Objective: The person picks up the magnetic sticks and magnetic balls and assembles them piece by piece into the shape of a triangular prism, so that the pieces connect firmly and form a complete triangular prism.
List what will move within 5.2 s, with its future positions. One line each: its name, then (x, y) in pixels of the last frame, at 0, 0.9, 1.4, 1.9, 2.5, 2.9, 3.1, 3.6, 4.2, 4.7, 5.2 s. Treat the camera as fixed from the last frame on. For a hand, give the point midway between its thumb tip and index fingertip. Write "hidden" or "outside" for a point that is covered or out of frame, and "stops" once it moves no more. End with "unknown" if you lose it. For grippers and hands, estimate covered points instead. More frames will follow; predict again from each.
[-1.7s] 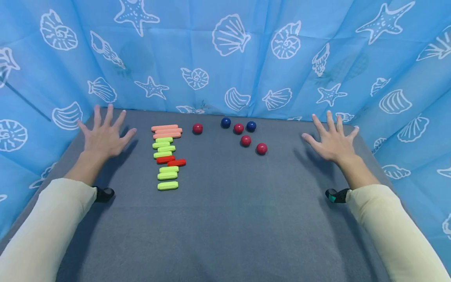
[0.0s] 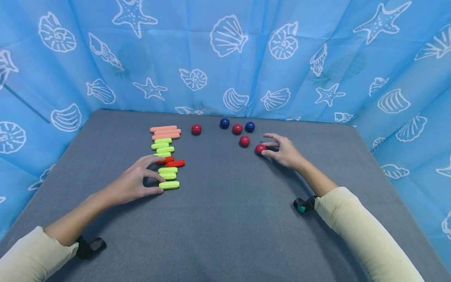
red magnetic ball: (261, 149) (249, 169) (247, 168) (247, 168) (247, 168) (246, 168) (246, 168) (251, 176) (250, 177) (246, 179) (244, 178)
yellow-green magnetic stick: (169, 185) (229, 170) (232, 168) (232, 168) (232, 168) (232, 168) (232, 168) (240, 166) (241, 166) (238, 166) (237, 167)
red magnetic ball: (197, 129) (197, 129) (197, 129) (196, 129) (206, 147) (216, 164) (218, 165) (230, 157) stops
yellow-green magnetic stick: (168, 176) (168, 176) (168, 176) (168, 176) (168, 176) hidden hidden hidden (168, 179) (209, 179) (229, 179)
left hand: (168, 188) (228, 172) (225, 155) (202, 126) (213, 146) (224, 162) (226, 163) (203, 167) (168, 181) (210, 179) (230, 178)
right hand: (268, 144) (253, 167) (251, 167) (251, 168) (250, 168) (250, 167) (250, 167) (254, 173) (254, 174) (250, 174) (246, 174)

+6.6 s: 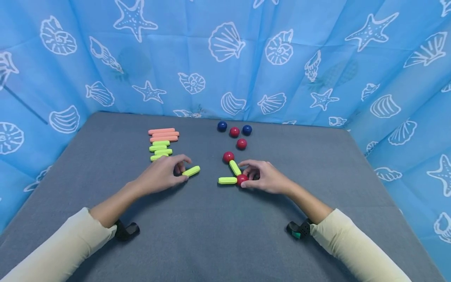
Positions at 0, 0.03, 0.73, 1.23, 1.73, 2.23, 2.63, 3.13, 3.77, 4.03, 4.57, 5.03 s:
yellow-green magnetic stick: (191, 172) (194, 170) (221, 163) stops
blue magnetic ball: (222, 126) (222, 126) (222, 126) (222, 126) (222, 126) (222, 126) (222, 125) (219, 134) (203, 152) (204, 167) (212, 180) (213, 180)
left hand: (193, 172) (196, 171) (223, 163) (220, 161) (222, 134) (225, 125) (228, 125) (226, 131) (211, 149) (212, 164) (221, 177) (221, 175)

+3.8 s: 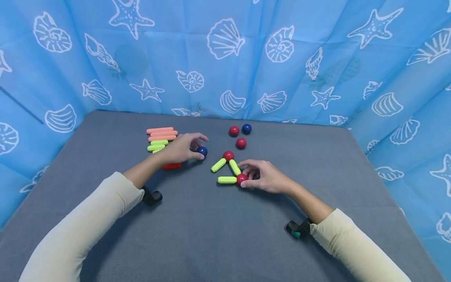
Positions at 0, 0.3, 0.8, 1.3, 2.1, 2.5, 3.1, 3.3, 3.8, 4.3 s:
blue magnetic ball: (202, 152) (202, 167) (211, 181) (212, 181) (211, 179) (212, 178) (213, 177) (215, 174) stops
left hand: (210, 149) (211, 164) (220, 177) (220, 176) (224, 179) (223, 178) (224, 172) (225, 170) (204, 161) (191, 165)

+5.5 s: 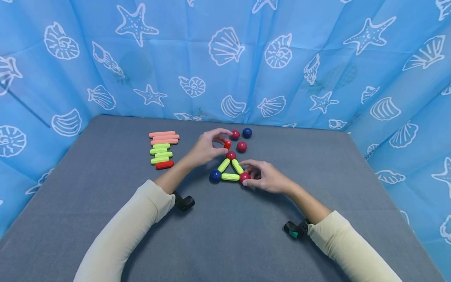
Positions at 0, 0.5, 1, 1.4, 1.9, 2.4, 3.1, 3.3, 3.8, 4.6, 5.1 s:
red magnetic stick: (164, 165) (164, 165) (164, 165) (165, 165) (177, 167) (210, 161) (217, 168) stops
red magnetic ball: (242, 147) (242, 147) (242, 147) (242, 147) (242, 147) (242, 147) (242, 147) (242, 147) (241, 147) (234, 139) (235, 140)
left hand: (234, 143) (232, 145) (183, 156) (171, 164) (184, 164) (214, 158) (222, 171) (221, 174) stops
right hand: (246, 174) (246, 174) (245, 174) (245, 174) (246, 174) (246, 174) (245, 174) (246, 174) (248, 143) (240, 138) (252, 127)

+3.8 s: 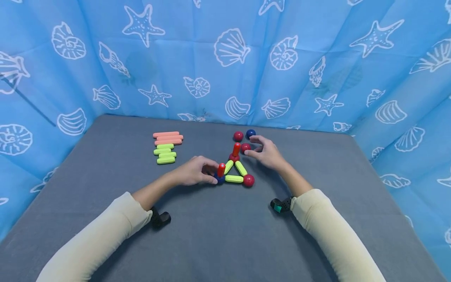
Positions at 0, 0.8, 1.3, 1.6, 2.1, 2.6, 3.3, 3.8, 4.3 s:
red magnetic ball: (245, 148) (238, 141) stops
blue magnetic ball: (251, 134) (251, 134) (251, 134) (251, 134) (251, 134) (252, 133) (232, 148) (221, 161) (227, 168)
right hand: (252, 145) (245, 139) (256, 128) (260, 128) (255, 131) (259, 128) (240, 145) (228, 160) (244, 171)

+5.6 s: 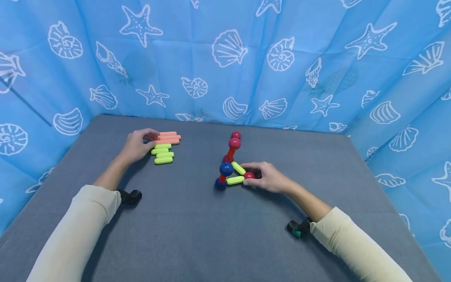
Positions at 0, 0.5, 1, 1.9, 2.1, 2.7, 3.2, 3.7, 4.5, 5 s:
red magnetic ball: (235, 143) (235, 143) (235, 143) (235, 143) (235, 143) (226, 142) stops
long peach magnetic stick: (166, 142) (167, 141) (179, 135) (224, 160) stops
yellow-green magnetic stick: (163, 161) (163, 161) (163, 161) (163, 161) (163, 161) (163, 161) (163, 161) (163, 161) (175, 158) (211, 151)
left hand: (160, 139) (159, 139) (178, 121) (229, 148) (232, 150) (227, 149) (228, 150) (173, 155) (178, 156) (209, 141)

